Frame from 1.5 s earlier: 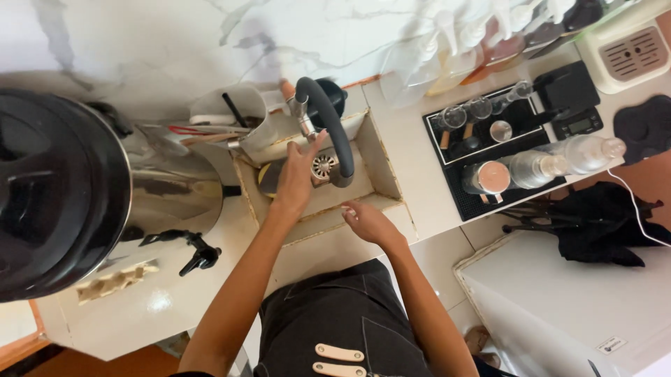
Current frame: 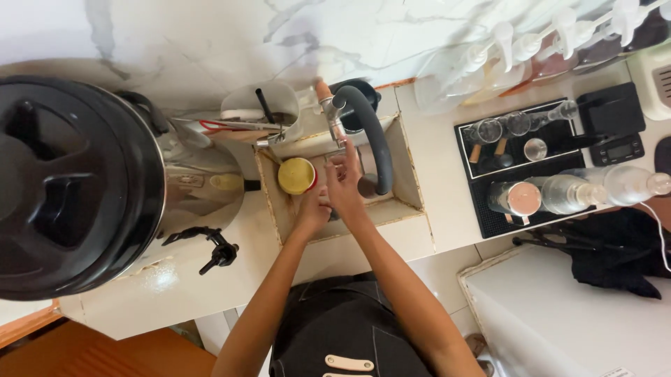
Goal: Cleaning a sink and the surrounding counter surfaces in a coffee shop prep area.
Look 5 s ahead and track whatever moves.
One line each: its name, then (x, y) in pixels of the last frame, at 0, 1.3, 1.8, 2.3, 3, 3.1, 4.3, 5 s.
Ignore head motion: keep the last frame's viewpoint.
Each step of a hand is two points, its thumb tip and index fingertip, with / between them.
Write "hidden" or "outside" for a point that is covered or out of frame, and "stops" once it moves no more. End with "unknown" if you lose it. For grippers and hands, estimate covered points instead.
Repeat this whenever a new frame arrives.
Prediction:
gray cleaning cloth: (332, 214) (360, 218) (368, 222) hidden hidden hidden hidden hidden
gray flexible faucet spout: (375, 134) (375, 134) (375, 134) (381, 126) (360, 147) (360, 142) stops
left hand: (327, 208)/(332, 189) (335, 134)/(311, 116) (352, 193)/(354, 184) (328, 144)/(319, 144) (372, 159)/(373, 145) (372, 159)/(372, 144) (377, 159)/(370, 136) (399, 173)/(386, 135)
right hand: (331, 164)/(348, 137) (373, 205)/(370, 208) (374, 204)/(374, 212) (363, 187)/(390, 150) (380, 176)/(393, 167) (383, 176)/(394, 165) (389, 171)/(401, 161) (394, 173)/(406, 162)

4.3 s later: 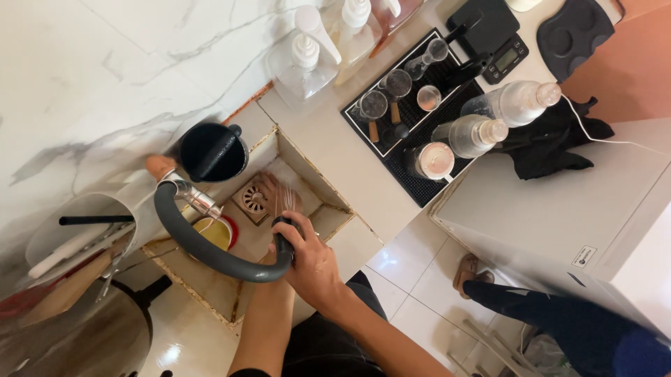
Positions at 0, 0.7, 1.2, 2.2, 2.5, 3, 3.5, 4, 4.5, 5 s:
gray cleaning cloth: hidden hidden (299, 271) (303, 224) (304, 210) hidden hidden hidden hidden hidden
gray flexible faucet spout: (208, 254) (213, 248) (231, 238) (231, 238) (231, 238) (231, 238) (231, 238) (242, 238) (232, 241) (236, 233)
round tub of yellow soap: (213, 235) (213, 235) (210, 243) (278, 237) (299, 216) (304, 222) stops
left hand: (288, 187)/(267, 170) (315, 190)/(280, 162) (255, 217)/(239, 211) (292, 227)/(278, 218) (280, 224)/(278, 223) (259, 229)/(264, 230) (241, 240)/(240, 238) (240, 244)/(226, 241) (237, 241)/(229, 234) (207, 249)/(197, 246)
right hand: (273, 248)/(278, 231) (281, 244)/(286, 228) (289, 247)/(294, 229) (292, 210)/(280, 199) (305, 193)/(297, 193) (260, 231)/(250, 241) (261, 235)/(253, 248) (240, 314)/(236, 281) (226, 317)/(220, 288) (226, 307)/(219, 278)

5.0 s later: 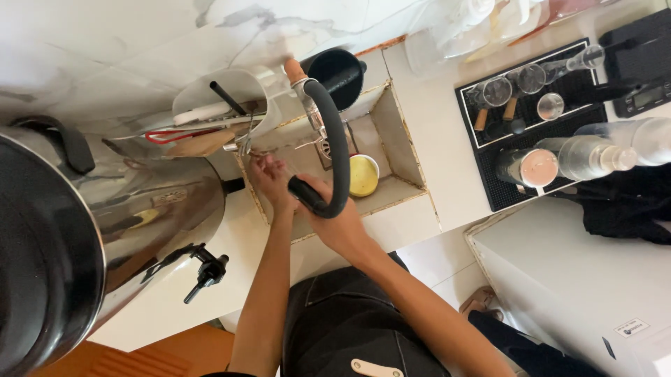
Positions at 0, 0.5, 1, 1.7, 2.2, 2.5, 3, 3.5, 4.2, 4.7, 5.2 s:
left hand: (270, 160)/(262, 153) (266, 156)/(265, 155) (290, 156)/(285, 151) (325, 129)/(324, 136) (311, 138)/(313, 139) (321, 144)/(319, 139) (343, 140)/(342, 130) (331, 141)/(332, 129) (304, 200)/(303, 199) (319, 208)/(313, 206) (342, 202)/(340, 195)
right hand: (298, 204)/(303, 176) (291, 206)/(295, 176) (308, 195)/(316, 167) (328, 193)/(332, 171) (328, 199)/(337, 173) (329, 195)/(337, 171) (325, 192)/(334, 169) (329, 194)/(338, 171) (334, 227)/(329, 210) (334, 232)/(330, 203) (326, 232)/(327, 203)

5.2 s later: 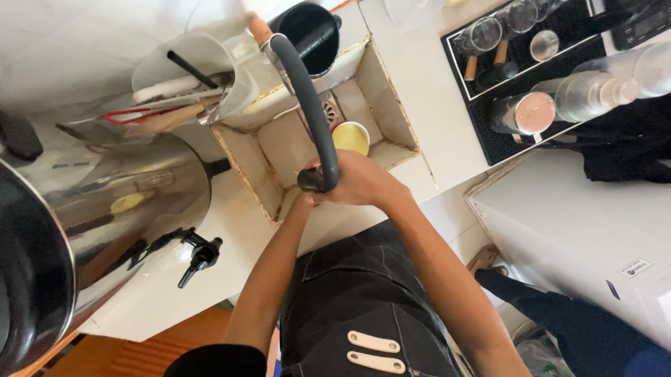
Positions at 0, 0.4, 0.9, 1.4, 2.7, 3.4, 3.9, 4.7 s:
gray flexible faucet spout: (311, 107) (321, 104) (327, 104) (324, 112) (315, 112) (343, 94) (354, 100) (355, 116)
round tub of yellow soap: (350, 139) (350, 139) (350, 139) (350, 139) (297, 125) (279, 136) stops
left hand: (331, 178)/(329, 171) (324, 177)/(322, 171) (311, 182)/(308, 180) (290, 148)/(268, 130) (294, 135)/(298, 128) (330, 177)/(327, 176) (365, 146)/(370, 130) (370, 123)/(369, 111)
right hand: (309, 205)/(308, 174) (323, 200)/(314, 170) (333, 191)/(322, 173) (331, 198)/(322, 183) (321, 188)/(320, 175) (392, 160)/(377, 150) (386, 145)/(384, 121) (392, 146)/(386, 143)

